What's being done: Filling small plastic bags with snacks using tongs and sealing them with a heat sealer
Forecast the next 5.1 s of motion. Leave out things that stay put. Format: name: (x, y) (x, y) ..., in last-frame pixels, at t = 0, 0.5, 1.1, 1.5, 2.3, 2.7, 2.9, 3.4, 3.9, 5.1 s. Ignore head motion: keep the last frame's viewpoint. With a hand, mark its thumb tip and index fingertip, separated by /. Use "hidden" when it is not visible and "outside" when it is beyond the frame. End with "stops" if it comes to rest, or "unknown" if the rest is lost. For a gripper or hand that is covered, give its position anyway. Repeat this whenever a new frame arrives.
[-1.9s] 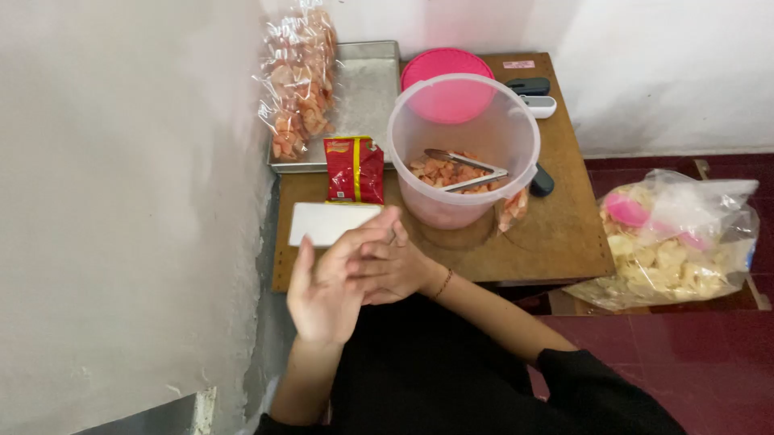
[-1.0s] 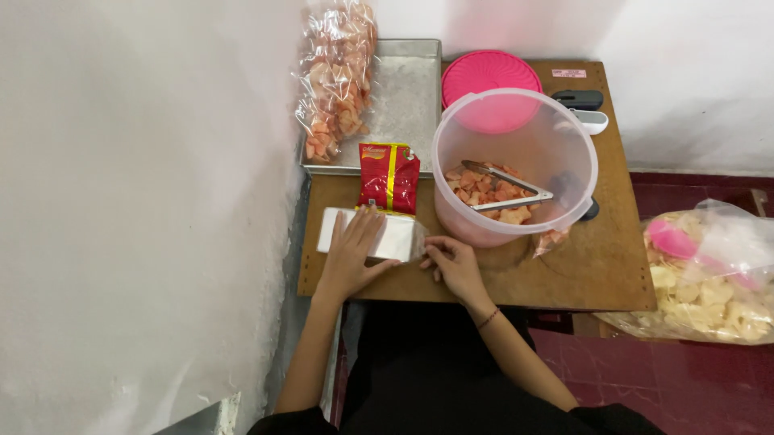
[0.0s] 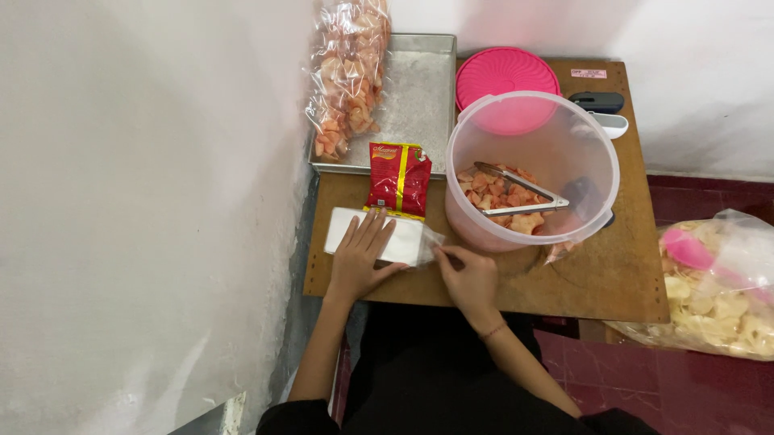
metal tongs: (527, 197) (527, 197) (527, 197) (527, 197) (523, 196) (506, 190) (514, 180) (530, 178) (526, 182) (546, 204)
small clear plastic bag: (405, 243) (492, 270) (428, 158) (476, 201) (429, 229) (413, 232) (419, 230) (423, 244) stops
left hand: (410, 267)/(395, 219) (406, 248)/(400, 209) (435, 169)/(430, 146) (369, 213)/(407, 182) (446, 224)/(461, 220) (424, 217)/(433, 215) (417, 215)/(438, 208) (443, 252)/(449, 245) stops
right hand: (435, 252)/(438, 248) (544, 285)/(540, 274) (560, 219)/(547, 162) (530, 213)/(532, 201) (495, 210)/(511, 179) (525, 210)/(513, 171) (538, 184)/(537, 158) (554, 162)/(554, 172) (530, 159)/(534, 154) (557, 173)/(561, 186)

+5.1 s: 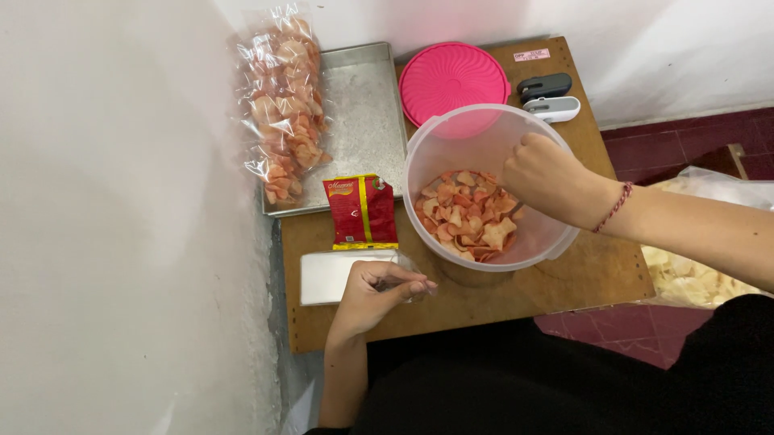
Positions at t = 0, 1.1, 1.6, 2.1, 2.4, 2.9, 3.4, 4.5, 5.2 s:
metal tongs: (515, 203) (531, 158) (472, 186) (472, 182) (503, 148) (560, 147) (574, 157) (566, 158) (571, 162)
small clear plastic bag: (400, 285) (397, 244) (390, 264) (390, 263) (391, 260) (418, 251) (421, 248) (425, 246) (430, 244)
pale orange chip: hidden hidden hidden hidden (441, 184) (479, 191) (488, 194) (477, 197) (486, 194)
left hand: (425, 288)/(426, 277) (418, 215)/(418, 214) (405, 250)/(410, 250) (405, 247)/(411, 248) (405, 237)/(414, 243) (445, 239)/(452, 238) (451, 239)/(449, 236) (452, 244)/(453, 238) (456, 240)/(466, 241)
right hand: (519, 172)/(526, 184) (570, 149)/(526, 136) (494, 176)/(482, 180) (495, 172)/(491, 173) (542, 144)/(506, 128) (634, 101)/(586, 106) (656, 113)/(606, 114) (668, 114)/(596, 116) (658, 137)/(612, 121)

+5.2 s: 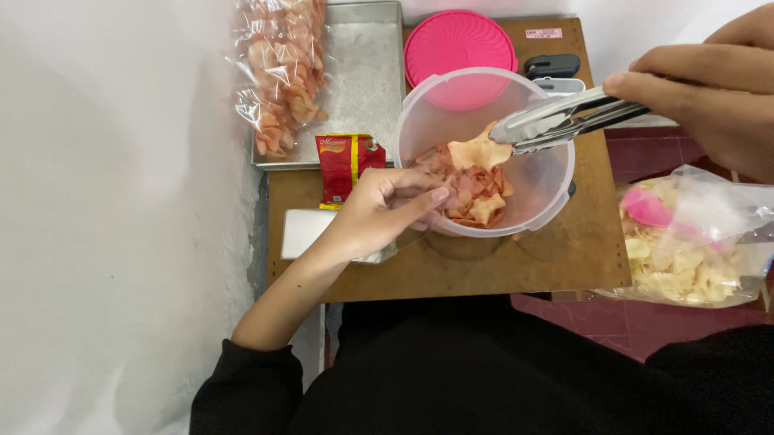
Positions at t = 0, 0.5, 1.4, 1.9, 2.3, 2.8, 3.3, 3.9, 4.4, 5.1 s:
metal tongs: (568, 120) (566, 120) (567, 128) (600, 109) (586, 124) (556, 154) (555, 161) (491, 211) (520, 129) (449, 153)
small clear plastic bag: (417, 198) (417, 203) (412, 202) (424, 205) (425, 211) (433, 236) (436, 242) (424, 247) (391, 242) (364, 226)
pale orange chip: (479, 151) (479, 152) (476, 152) (495, 143) (486, 169) (469, 205) (462, 210) (411, 266) (375, 266) (356, 249)
left hand: (443, 195)/(454, 199) (444, 203)/(452, 203) (438, 196)/(452, 187) (450, 210)/(452, 201) (449, 218)/(456, 187) (454, 245)/(478, 224) (451, 245)/(479, 230) (466, 246)/(501, 225) (419, 240)/(449, 212) (359, 220)/(392, 195)
right hand: (660, 100)/(615, 80) (691, 103)/(616, 80) (651, 132)/(618, 95) (673, 82)/(659, 62) (674, 102)/(636, 80) (636, 124)/(589, 111) (662, 112)/(592, 115) (544, 182)/(487, 187) (585, 89)/(540, 77) (466, 132)/(467, 140)

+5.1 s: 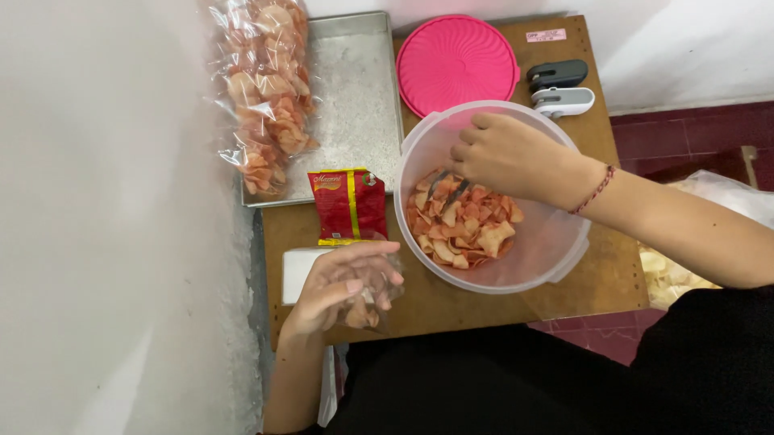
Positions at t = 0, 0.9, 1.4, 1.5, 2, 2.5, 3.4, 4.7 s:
metal tongs: (452, 185) (511, 220) (579, 164) (591, 153) (594, 177) (582, 189) (571, 208) (573, 228)
small clear plastic bag: (369, 288) (381, 271) (389, 281) (408, 279) (458, 283) (463, 294) (452, 287) (448, 291)
pale orange chip: (362, 314) (387, 301) (388, 315) (401, 311) (437, 325) (444, 331) (436, 322) (433, 320)
large star-shaped chip: (495, 237) (493, 234) (499, 185) (516, 152) (517, 166) (507, 178) (487, 218) (471, 268)
left hand: (363, 284)/(396, 247) (373, 274)/(400, 225) (392, 274)/(410, 224) (408, 269)/(426, 217) (450, 286)/(465, 221) (460, 290)/(482, 223) (473, 273)/(467, 255) (465, 271)/(474, 270)
right hand: (470, 162)/(471, 170) (532, 207)/(532, 215) (606, 191)/(560, 144) (618, 183)/(577, 135) (606, 206)/(574, 158) (595, 214)/(562, 169) (589, 230)/(549, 190) (621, 240)/(589, 196)

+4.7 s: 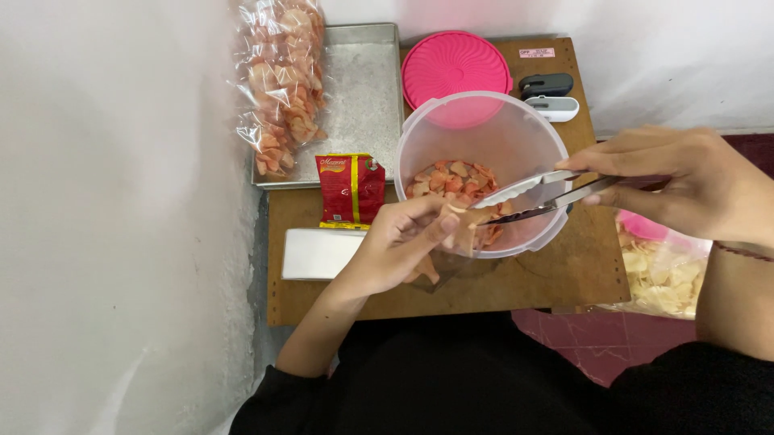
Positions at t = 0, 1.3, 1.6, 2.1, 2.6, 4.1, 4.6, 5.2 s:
metal tongs: (550, 195) (521, 206) (509, 209) (525, 143) (454, 174) (425, 177) (471, 162) (565, 152)
small clear plastic bag: (438, 245) (439, 249) (433, 252) (381, 244) (367, 234) (361, 229) (355, 210) (415, 216)
pale orange chip: (423, 271) (421, 273) (416, 282) (374, 285) (368, 280) (358, 266) (359, 249) hidden
large star-shaped chip: (460, 228) (444, 244) (435, 254) (383, 243) (372, 236) (365, 228) (357, 210) (418, 217)
left hand: (453, 222)/(462, 230) (449, 212)/(474, 203) (450, 211)/(475, 205) (366, 197)/(403, 194) (356, 216)/(357, 185) (345, 217)/(360, 200) (336, 209)/(353, 178) (426, 239)/(414, 184)
right hand: (591, 204)/(563, 164) (590, 165)/(538, 169) (579, 182)/(522, 182) (574, 133)/(539, 106) (484, 160)/(471, 159) (445, 164)/(447, 171) (507, 157)/(476, 144) (594, 175)/(567, 133)

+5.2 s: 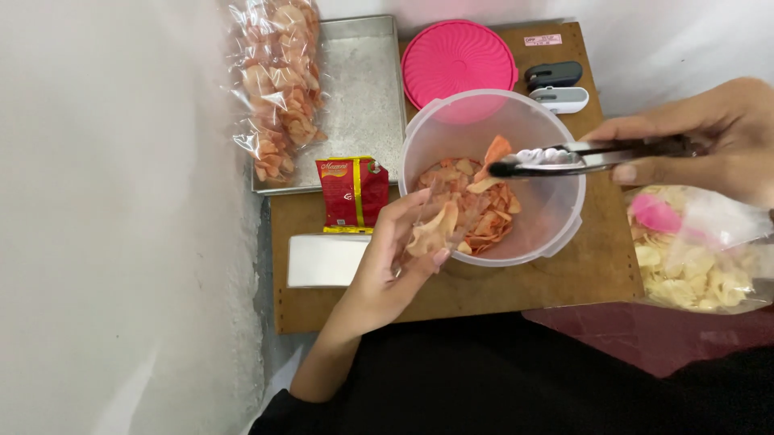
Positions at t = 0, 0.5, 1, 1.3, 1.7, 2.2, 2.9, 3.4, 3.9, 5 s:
metal tongs: (587, 157) (583, 178) (593, 168) (564, 150) (469, 169) (448, 172) (473, 158) (456, 165) (465, 168) (636, 131)
small clear plastic bag: (429, 230) (451, 242) (457, 238) (381, 234) (358, 238) (351, 229) (364, 229) (365, 231) (367, 235) (443, 234)
pale orange chip: hidden hidden hidden (393, 274) (375, 279) (364, 265) (377, 267) (375, 270) (376, 273) hidden
large star-shaped chip: (433, 231) (452, 243) (459, 240) (381, 229) (358, 240) (349, 230) (364, 231) (363, 233) (366, 236) hidden
small orange chip: (492, 164) (478, 177) (489, 203) (373, 176) (346, 196) (338, 194) (357, 193) (359, 198) (364, 201) (455, 202)
left hand: (442, 254)/(427, 196) (463, 266)/(446, 207) (469, 260)/(455, 200) (389, 246)/(359, 183) (360, 260)/(332, 197) (348, 251)/(326, 194) (365, 251)/(347, 193) (366, 254)/(346, 196) (369, 256)/(350, 198) (441, 262)/(432, 205)
right hand: (619, 182)/(589, 137) (619, 208)/(583, 159) (624, 193)/(592, 150) (588, 175)/(567, 124) (501, 176)/(492, 165) (479, 160)/(478, 165) (502, 153)/(498, 159) (480, 157)/(480, 161) (499, 154)/(499, 165) (670, 147)/(637, 108)

